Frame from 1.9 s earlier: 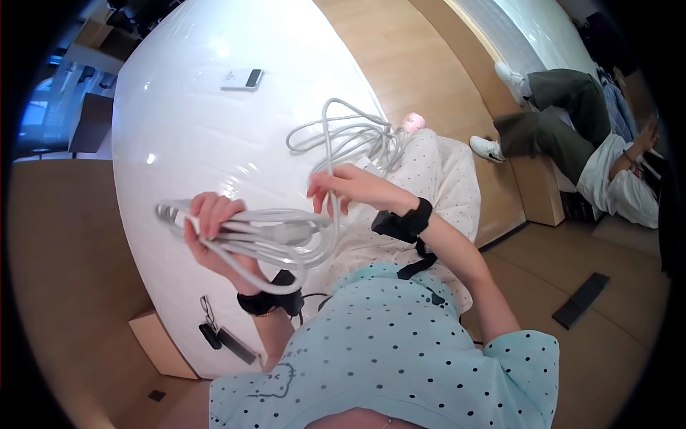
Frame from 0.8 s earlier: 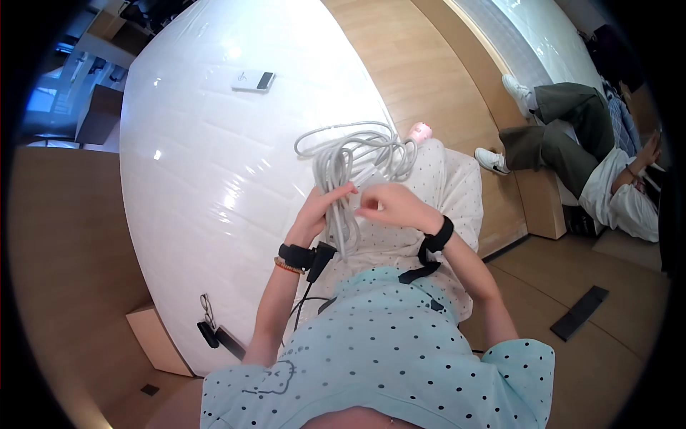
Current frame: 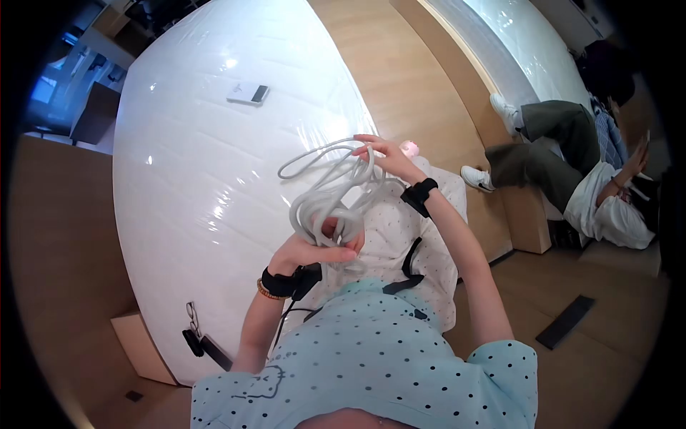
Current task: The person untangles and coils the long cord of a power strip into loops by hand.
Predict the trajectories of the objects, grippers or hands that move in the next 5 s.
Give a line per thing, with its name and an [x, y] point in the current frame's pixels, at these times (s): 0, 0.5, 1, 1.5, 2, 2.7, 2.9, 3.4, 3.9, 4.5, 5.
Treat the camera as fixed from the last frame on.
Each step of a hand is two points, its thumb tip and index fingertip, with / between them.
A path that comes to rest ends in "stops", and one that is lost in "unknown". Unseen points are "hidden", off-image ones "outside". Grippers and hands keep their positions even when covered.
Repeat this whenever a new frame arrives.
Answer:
white power strip with long grey cord: [327, 201] [298, 199] [278, 208] [265, 206] [262, 204] [284, 198] [295, 200] [293, 196] [379, 192] [381, 186] [405, 190]
left hand: [352, 258]/[345, 249] [309, 223]/[309, 225] [241, 195]/[257, 203] [208, 184]/[224, 195] [209, 185]/[223, 180] [250, 162]/[253, 162] [280, 167]/[277, 163] [319, 192]/[310, 172] [373, 212]/[387, 214] [320, 196]/[326, 198] [366, 196]/[347, 168]
right hand: [362, 158]/[355, 154] [378, 125]/[379, 143] [359, 201]/[377, 210] [371, 211]/[373, 206] [413, 193]/[411, 197] [361, 234]/[361, 178] [317, 241]/[320, 183] [313, 224]/[322, 196] [352, 264]/[344, 240] [369, 230]/[363, 221] [400, 227]/[393, 224]

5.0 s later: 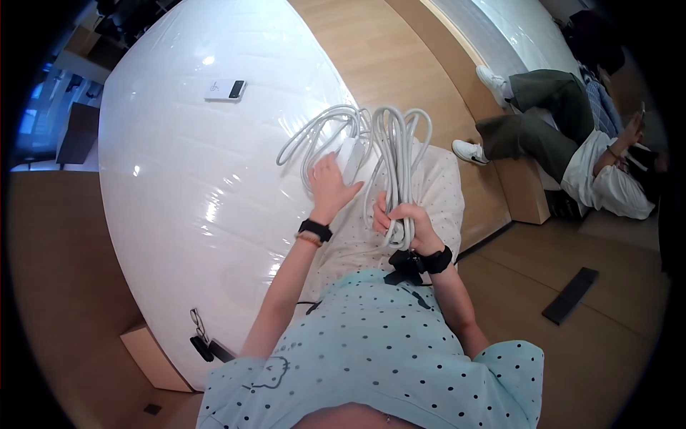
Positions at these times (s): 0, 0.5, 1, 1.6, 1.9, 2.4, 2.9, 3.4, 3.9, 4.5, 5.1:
white power strip with long grey cord: [397, 174] [439, 172] [429, 175] [418, 175] [420, 174] [422, 175] [401, 180] [392, 177] [371, 182] [307, 210] [271, 212]
left hand: [356, 183]/[334, 156] [307, 176]/[286, 151] [341, 194]/[339, 175] [328, 196]/[327, 186] [328, 192]/[326, 183] [322, 182]/[322, 188] [365, 198]/[366, 204] [349, 203]/[348, 188] [370, 240]/[363, 199] [339, 220]/[329, 206] [302, 225]/[288, 210]
right hand: [395, 215]/[387, 212] [437, 215]/[426, 208] [429, 220]/[416, 212] [418, 220]/[405, 215] [419, 218]/[407, 213] [421, 215]/[409, 210] [396, 223]/[386, 217] [380, 224]/[375, 216] [359, 223]/[356, 208] [363, 244]/[353, 207] [376, 168]/[367, 160]

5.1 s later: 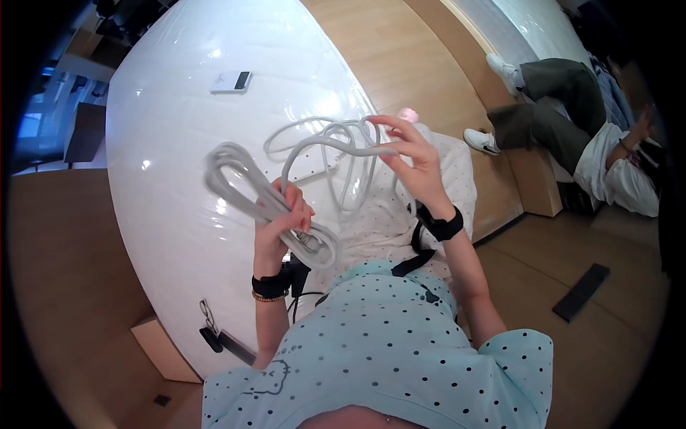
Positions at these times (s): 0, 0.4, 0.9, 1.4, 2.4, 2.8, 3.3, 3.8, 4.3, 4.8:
white power strip with long grey cord: [273, 204] [324, 199] [318, 192] [287, 199] [298, 193] [284, 202] [311, 205] [326, 201] [286, 211] [260, 206]
left hand: [305, 216]/[291, 202] [355, 216]/[349, 201] [341, 192]/[340, 175] [268, 192]/[301, 192] [291, 180]/[303, 173] [269, 187]/[274, 192] [320, 184]/[320, 198] [344, 197]/[358, 187] [316, 226]/[310, 219] [285, 205]/[279, 202]
right hand: [381, 157]/[372, 149] [373, 174]/[361, 181] [339, 208]/[331, 196] [364, 196]/[362, 191] [378, 203]/[363, 187] [385, 172]/[370, 177] [361, 172]/[355, 169] [348, 191]/[347, 184] [381, 173]/[386, 163] [450, 120]/[436, 108]

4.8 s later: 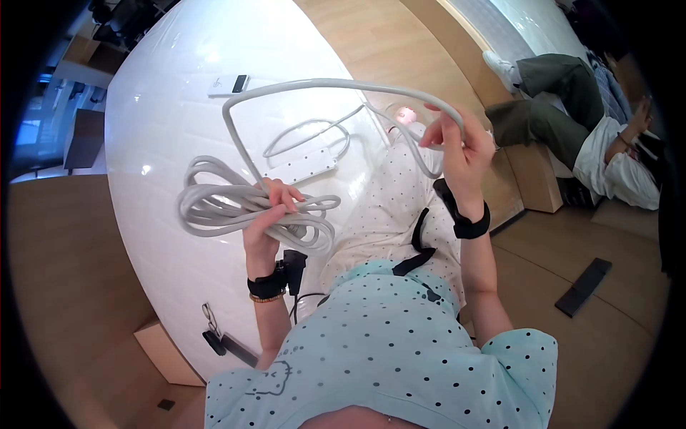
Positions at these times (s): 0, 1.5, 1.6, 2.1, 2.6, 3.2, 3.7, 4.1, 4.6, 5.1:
white power strip with long grey cord: [257, 209] [305, 195] [333, 197] [341, 198] [270, 210] [258, 218] [292, 203] [327, 197] [313, 201] [300, 209]
left hand: [282, 207]/[276, 205] [345, 203]/[339, 201] [362, 211]/[358, 200] [372, 221]/[362, 191] [286, 201]/[277, 205] [252, 204]/[245, 208] [313, 193]/[307, 194] [351, 210]/[347, 189] [330, 196]/[331, 191] [310, 212]/[319, 195]
right hand: [445, 118]/[431, 106] [350, 219]/[357, 147] [322, 246]/[333, 140] [321, 227]/[320, 176] [372, 174]/[371, 173] [361, 185]/[364, 188] [372, 194]/[377, 192] [361, 221]/[366, 216] [390, 189]/[397, 177] [382, 166]/[368, 171]

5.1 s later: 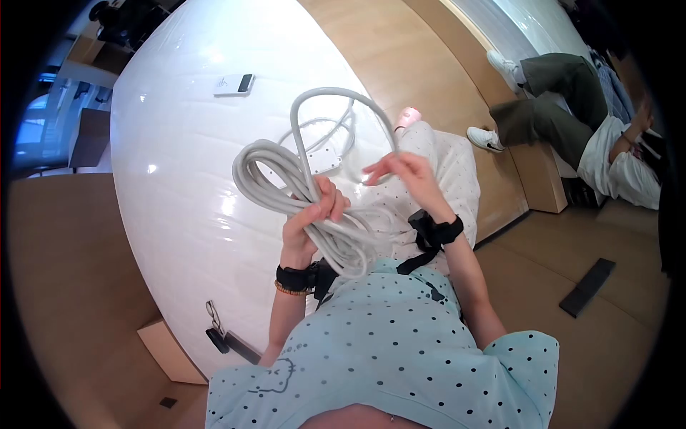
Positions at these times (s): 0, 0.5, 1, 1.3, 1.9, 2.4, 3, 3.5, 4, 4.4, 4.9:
white power strip with long grey cord: [305, 204] [323, 191] [317, 195] [316, 190] [291, 195] [304, 206] [321, 194] [318, 215] [285, 209] [289, 194] [291, 201]
left hand: [316, 205]/[325, 189] [312, 188]/[340, 174] [292, 195]/[331, 173] [322, 196]/[338, 169] [305, 195]/[302, 179] [316, 208]/[315, 193] [344, 203]/[339, 177] [337, 245]/[336, 224] [291, 216]/[292, 199] [302, 194]/[301, 174] [293, 210]/[300, 175]
right hand: [387, 162]/[373, 168] [374, 202]/[366, 198] [365, 212]/[360, 212] [351, 222]/[352, 216] [402, 219]/[397, 202] [370, 140]/[356, 135] [350, 199]/[329, 185] [341, 169]/[326, 127] [339, 137]/[342, 152] [329, 186]/[348, 190] [334, 220]/[352, 218]

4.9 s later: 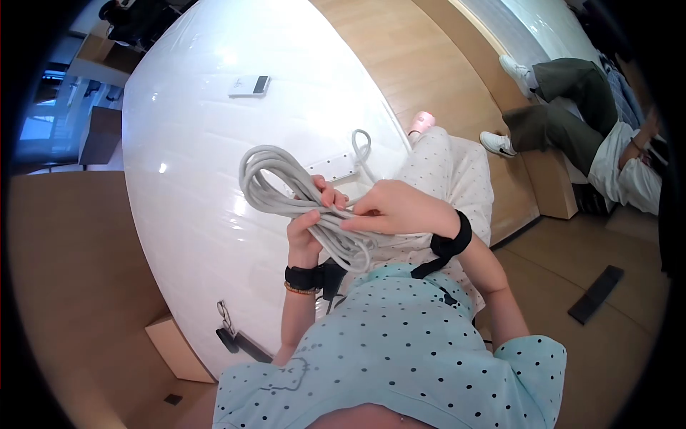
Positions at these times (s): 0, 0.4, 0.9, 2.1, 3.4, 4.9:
white power strip with long grey cord: [311, 206] [311, 215] [339, 208] [337, 216] [332, 174] [330, 160]
left hand: [313, 215]/[320, 180] [313, 237]/[314, 205] [341, 209]/[348, 188] [336, 224]/[340, 203] [338, 171]/[336, 167] [296, 207]/[300, 205]
right hand: [354, 226]/[370, 224] [360, 175]/[368, 189] [364, 190]/[362, 186] [373, 154]/[366, 126] [346, 171]/[354, 174] [397, 147]/[387, 144]

